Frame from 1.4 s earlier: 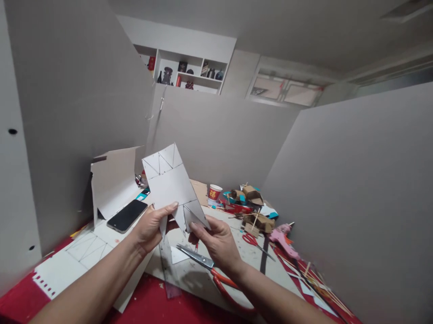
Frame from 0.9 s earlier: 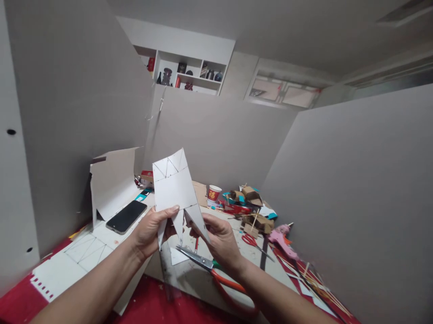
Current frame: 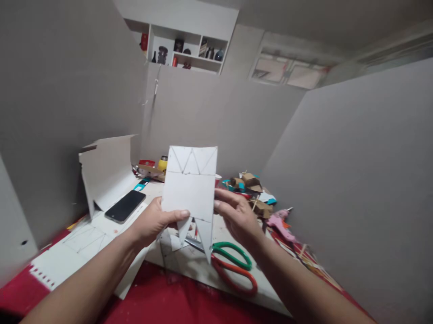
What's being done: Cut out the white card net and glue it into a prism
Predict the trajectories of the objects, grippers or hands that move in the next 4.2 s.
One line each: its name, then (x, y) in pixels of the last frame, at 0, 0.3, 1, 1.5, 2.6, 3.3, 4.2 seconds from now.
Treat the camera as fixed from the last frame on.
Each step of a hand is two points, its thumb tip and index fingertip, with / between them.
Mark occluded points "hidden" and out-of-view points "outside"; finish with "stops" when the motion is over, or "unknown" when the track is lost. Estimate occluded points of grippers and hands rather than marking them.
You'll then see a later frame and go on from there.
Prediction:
white card net with pointed flaps: (189, 194) (191, 194) (188, 193) (197, 201) (200, 224) (191, 247) (191, 249)
small dark triangular card offcut: hidden hidden hidden hidden (223, 209) (203, 228) (208, 230)
left hand: (191, 213)/(193, 205) (189, 212)/(188, 207) (191, 211)/(192, 206) (197, 219)/(195, 217) (192, 204)/(193, 193) (197, 217)/(197, 213) (200, 219)/(198, 216)
right hand: (208, 204)/(198, 190) (209, 201)/(208, 190) (201, 202)/(196, 197) (201, 209)/(204, 213) (231, 220)/(229, 215) (212, 240)/(204, 235) (218, 240)/(208, 234)

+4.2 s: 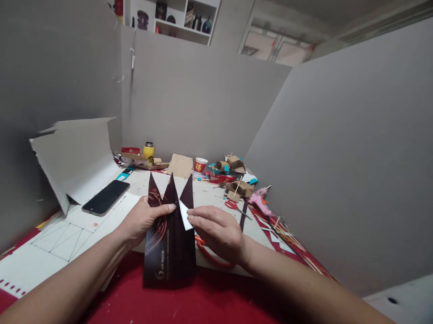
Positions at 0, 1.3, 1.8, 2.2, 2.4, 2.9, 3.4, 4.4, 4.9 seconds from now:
white card net with pointed flaps: (169, 238) (161, 183) (165, 189) (164, 190) (165, 191) (184, 184) (179, 186) (174, 197) (176, 198)
small dark triangular card offcut: (185, 217) (195, 217) stops
left hand: (178, 206)/(178, 204) (163, 208)/(179, 201) (166, 215)/(180, 210) (165, 217)/(179, 210) (166, 218)/(179, 212) (149, 183)/(146, 166) (171, 199)/(176, 193) (175, 207)/(178, 207) (174, 202)/(176, 222)

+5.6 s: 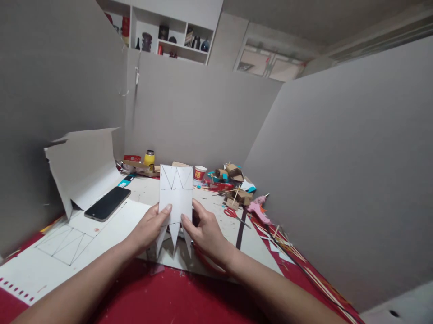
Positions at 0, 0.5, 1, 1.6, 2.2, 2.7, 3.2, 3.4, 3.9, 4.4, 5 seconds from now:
white card net with pointed flaps: (176, 203) (173, 206) (176, 209) (198, 155) (165, 173) (161, 178) (149, 171) (162, 176) (180, 172) (153, 157) (152, 155)
large scissors with orange and green handles: (206, 257) (206, 257) (206, 257) (206, 257) (206, 257) (197, 243) (232, 224) (238, 200) (239, 184) (216, 205) (187, 212)
left hand: (175, 205)/(181, 204) (170, 203)/(174, 200) (172, 207)/(178, 205) (144, 179)/(155, 181) (165, 197)/(162, 201) (166, 202)/(162, 200) (162, 195)/(155, 196) (173, 205)/(169, 209) (191, 206)/(192, 205) (171, 185)/(171, 193) (168, 182)/(166, 190)

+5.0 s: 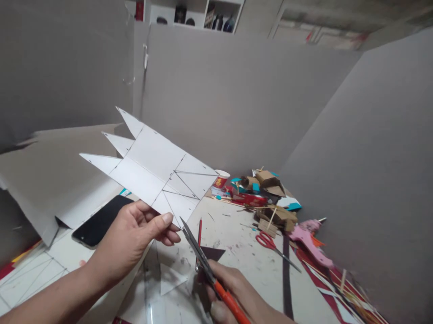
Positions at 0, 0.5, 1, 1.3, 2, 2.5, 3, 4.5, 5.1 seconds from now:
white card net with pointed flaps: (152, 167) (151, 171) (151, 174) (151, 174) (152, 176) (153, 178) (153, 179) (156, 184) (155, 184)
large scissors with orange and green handles: (209, 272) (209, 275) (207, 278) (207, 278) (206, 281) stops
left hand: (176, 214)/(173, 227) (181, 219)/(181, 229) (181, 223)/(180, 233) (181, 224)/(180, 233) (182, 225)/(180, 236) (182, 225)/(180, 235) (181, 226)/(180, 238) (176, 219)/(176, 234) (176, 219)/(177, 238)
right hand: (208, 312)/(207, 296) (212, 316)/(207, 300) (212, 318)/(208, 302) (211, 322)/(209, 302) (211, 320)/(207, 301) (212, 314)/(209, 304) (210, 314)/(211, 307) (212, 315)/(214, 316) (211, 310)/(214, 320)

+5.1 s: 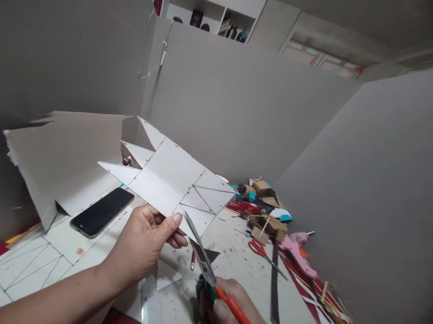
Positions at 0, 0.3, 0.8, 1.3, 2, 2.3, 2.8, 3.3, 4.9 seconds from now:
white card net with pointed flaps: (167, 177) (171, 183) (173, 183) (174, 184) (174, 186) (175, 186) (159, 170) (156, 166) (228, 225)
large scissors with orange and green handles: (211, 277) (212, 278) (212, 279) (212, 277) (212, 275) (213, 275) (210, 277) (253, 252) (285, 247)
left hand: (185, 214)/(185, 232) (190, 221)/(190, 242) (191, 220)/(190, 240) (188, 215)/(191, 245) (190, 217)/(194, 246) (192, 218)/(195, 253) (175, 199)/(178, 222) (156, 186)/(161, 191) unknown
right hand: (212, 303)/(211, 315) (214, 301)/(210, 311) (214, 307)/(210, 318) (214, 307)/(217, 310) (211, 307)/(218, 309) (213, 303)/(221, 309) (211, 304)/(211, 307) (251, 270)/(231, 269) (261, 253)/(236, 236)

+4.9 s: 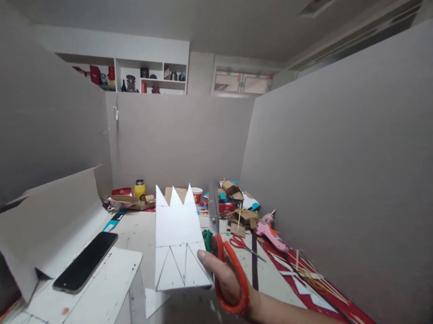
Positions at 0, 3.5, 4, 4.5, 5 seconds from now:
white card net with pointed flaps: (179, 234) (137, 217) stops
large scissors with orange and green handles: (216, 236) (183, 291) (181, 292) (182, 292) (184, 294)
right hand: (200, 246)/(188, 241) (181, 320)/(183, 322) (180, 317)/(187, 323) (179, 316)/outside (182, 314)/outside

